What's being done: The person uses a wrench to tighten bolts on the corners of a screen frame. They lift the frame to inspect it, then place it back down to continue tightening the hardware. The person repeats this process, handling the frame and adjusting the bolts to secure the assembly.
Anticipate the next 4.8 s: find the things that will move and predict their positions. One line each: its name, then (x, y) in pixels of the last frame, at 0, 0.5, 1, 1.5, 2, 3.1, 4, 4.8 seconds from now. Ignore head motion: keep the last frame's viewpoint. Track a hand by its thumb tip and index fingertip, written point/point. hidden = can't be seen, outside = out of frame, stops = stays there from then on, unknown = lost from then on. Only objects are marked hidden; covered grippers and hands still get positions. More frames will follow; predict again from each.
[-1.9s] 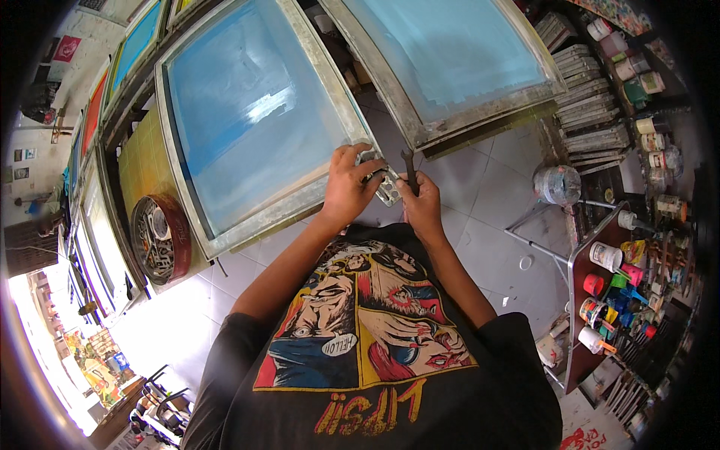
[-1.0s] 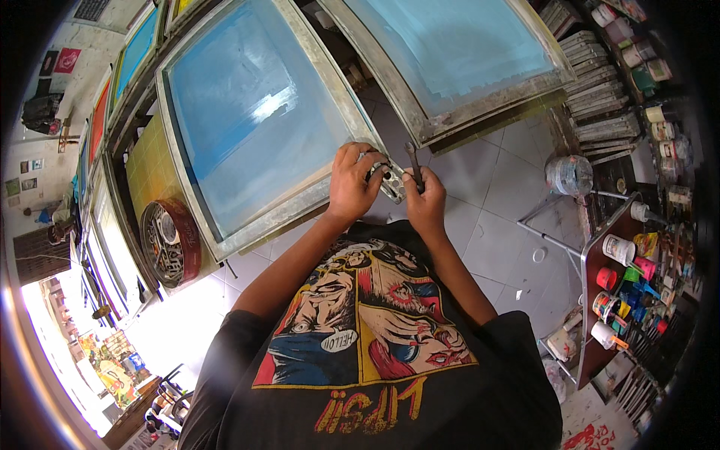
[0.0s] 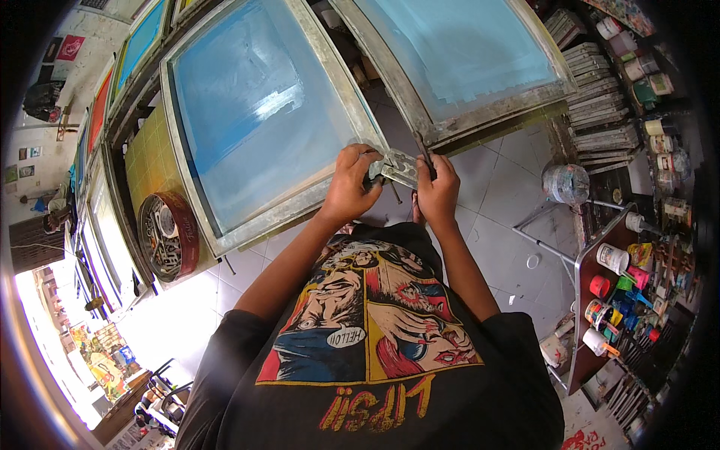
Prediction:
dark open-end wrench: (426, 157) (434, 164) (436, 169) (426, 178) (299, 215) (391, 199) (415, 164) (425, 169)
slotted metal bracket: (398, 169) (401, 173) (402, 176) (385, 190) (212, 264) hidden hidden hidden
left hand: (375, 183)/(379, 157) (383, 178)/(383, 164) (383, 178)/(382, 161) (380, 191)/(372, 166) (202, 269)/(202, 262) (196, 270)/(186, 267) (220, 238)/(222, 237) (230, 243)/(229, 237)
right hand: (421, 162)/(425, 161) (422, 171)/(423, 173) (422, 174)/(420, 176) (410, 181)/(407, 178) (299, 231)/(298, 225) (389, 209)/(384, 208) (403, 180)/(410, 175) (414, 182)/(417, 177)

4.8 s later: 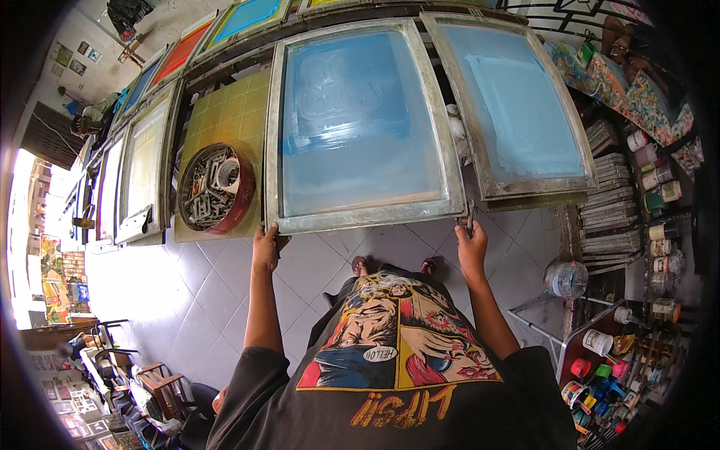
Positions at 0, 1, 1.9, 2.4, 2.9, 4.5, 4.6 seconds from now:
dark open-end wrench: (470, 219) (476, 223) (472, 217) (468, 217) (467, 217) (452, 222) (453, 221)
left hand: (275, 224)/(274, 219) (313, 233)/(284, 217) (421, 240)/(427, 218) (422, 238)/(430, 215) (421, 237)/(429, 214) (462, 223)/(456, 213) (461, 222)/(456, 213)
right hand: (459, 227)/(461, 225) (481, 225)/(479, 224) (479, 218)/(478, 216) (479, 219)/(477, 215) (478, 221)/(477, 216) (446, 199)/(453, 188) (446, 194)/(453, 183)

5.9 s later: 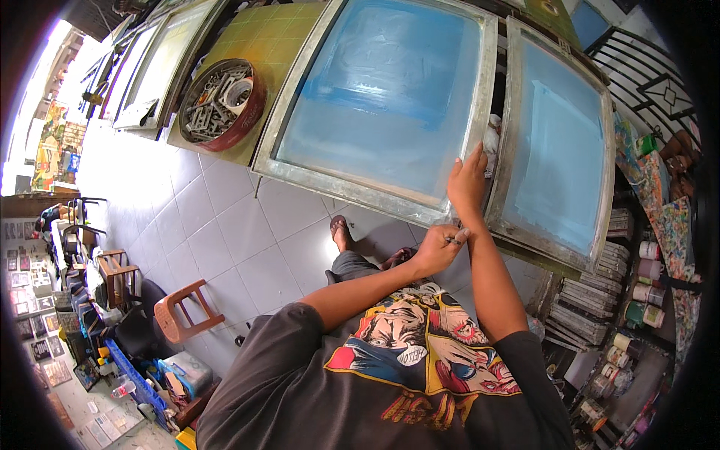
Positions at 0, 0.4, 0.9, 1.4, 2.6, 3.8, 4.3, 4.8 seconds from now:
dark open-end wrench: (454, 235) (455, 232) (453, 226) (465, 266) (483, 253) (423, 249) (420, 268) (423, 250)
metal screen frame with deep blue mesh: (388, 101) (386, 101) (382, 102) (388, 104) (396, 110) (391, 111) (395, 112) (445, 116)
long metal bolt: (440, 249) (440, 249) (440, 249) hidden (434, 243) (431, 238) (426, 234) (438, 232)
left hand: (466, 230)/(458, 241) (468, 227)/(459, 239) (473, 237)/(449, 243) (467, 269)/(454, 267) (484, 260)/(471, 255) (439, 249)/(423, 252) (426, 244)/(433, 253) (440, 252)/(436, 257)
right hand: (459, 160)/(483, 143) (459, 159)/(483, 142) (458, 156)/(480, 140) (459, 151)/(483, 137) (455, 158)/(479, 139) (453, 158)/(478, 141) (453, 165)/(479, 145) (451, 238)/(440, 236)

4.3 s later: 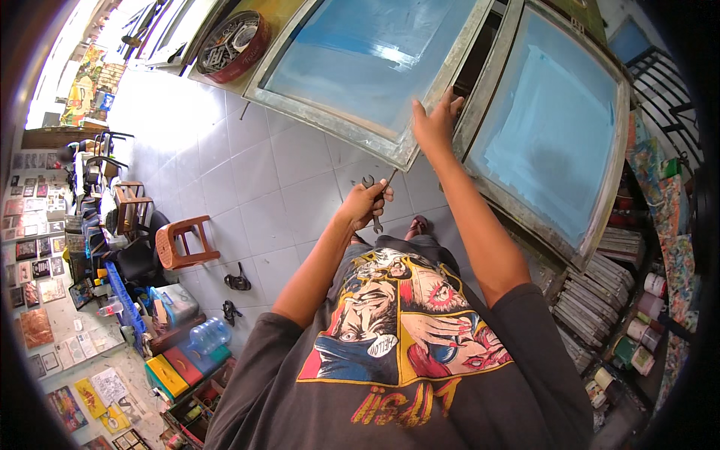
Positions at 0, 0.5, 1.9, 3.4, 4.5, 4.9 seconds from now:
dark open-end wrench: (374, 205) (383, 190) (276, 205) (287, 187) (294, 193) (298, 189)
metal screen frame with deep blue mesh: (374, 56) (431, 52) stops
long metal bolt: (391, 177) (405, 180) (453, 220) (451, 203) (445, 205) (444, 204)
left hand: (384, 182)/(390, 193) (399, 194)/(397, 201) (275, 201)/(272, 206) (294, 187)/(290, 193) (300, 191)/(294, 198) (304, 188)/(297, 195)
right hand: (418, 105)/(451, 91) (414, 183)/(405, 181) (457, 219)/(451, 214) (447, 206)/(442, 206) (447, 208)/(437, 204) (441, 205)/(434, 204)

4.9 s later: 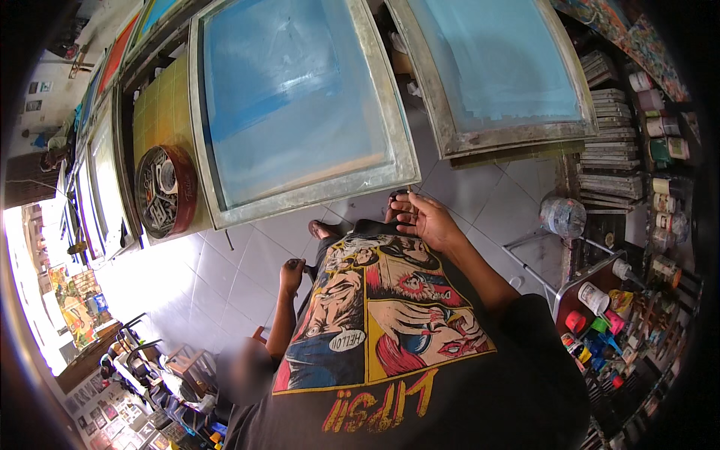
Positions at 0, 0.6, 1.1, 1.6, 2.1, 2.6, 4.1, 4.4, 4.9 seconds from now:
dark open-end wrench: (299, 265) (297, 266) (298, 250) (203, 257) (172, 240) (261, 245) (232, 229) (230, 229) (228, 233)
metal screen frame with deep blue mesh: (295, 99) (295, 99) (295, 99) (295, 99) (295, 99) (295, 99) (295, 99) (295, 99) (297, 77)
long metal bolt: (409, 196) (410, 195) (323, 236) (220, 232) (168, 219) hidden hidden hidden hidden
left hand: (303, 260)/(303, 269) (302, 261)/(302, 269) (314, 243)/(315, 237) (203, 236)/(213, 242) (166, 225)/(176, 221) (268, 241)/(264, 248) (238, 222)/(243, 231) (233, 223)/(242, 231) (230, 225)/(240, 236)
right hand: (408, 199)/(403, 203) (409, 204)/(406, 204) (356, 237)/(360, 231) (315, 223)/(310, 210) (330, 218)/(329, 210) (308, 226)/(304, 214) (337, 210)/(337, 199) (402, 140)/(418, 125) (431, 111)/(457, 100)

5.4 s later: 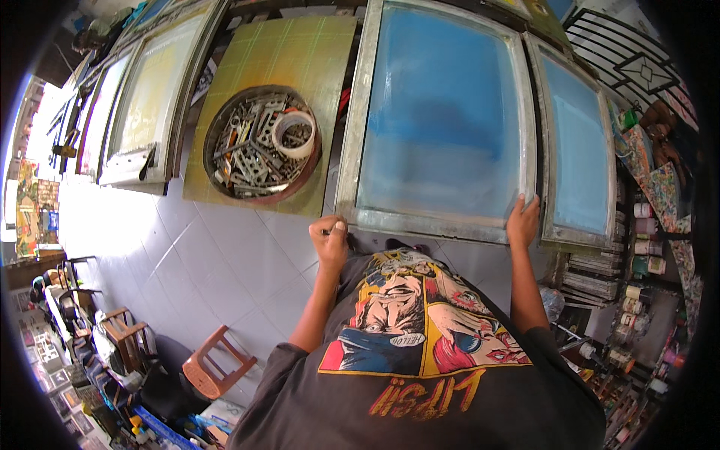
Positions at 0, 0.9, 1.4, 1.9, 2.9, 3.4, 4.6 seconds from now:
dark open-end wrench: (328, 232) (296, 246) (328, 256) (326, 256) (319, 259) (318, 262) (334, 250)
metal screen frame with deep blue mesh: (441, 118) (435, 137) (434, 136) (434, 137) (440, 145) (438, 134) (438, 134)
long metal bolt: (381, 241) (381, 241) (340, 248) (340, 248) (348, 246) (349, 247) hidden
left hand: (339, 223)/(338, 237) (265, 241)/(281, 254) (346, 256)/(338, 261) (341, 252)/(343, 256) (326, 249)/(332, 255) (325, 251)/(329, 257) (351, 250)/(349, 255)
right hand: (523, 196)/(537, 197) (523, 193)/(538, 193) (522, 193)/(537, 194) (520, 193)/(536, 193) (527, 234)/(531, 228) (495, 257)/(484, 254) (379, 250)/(378, 243)

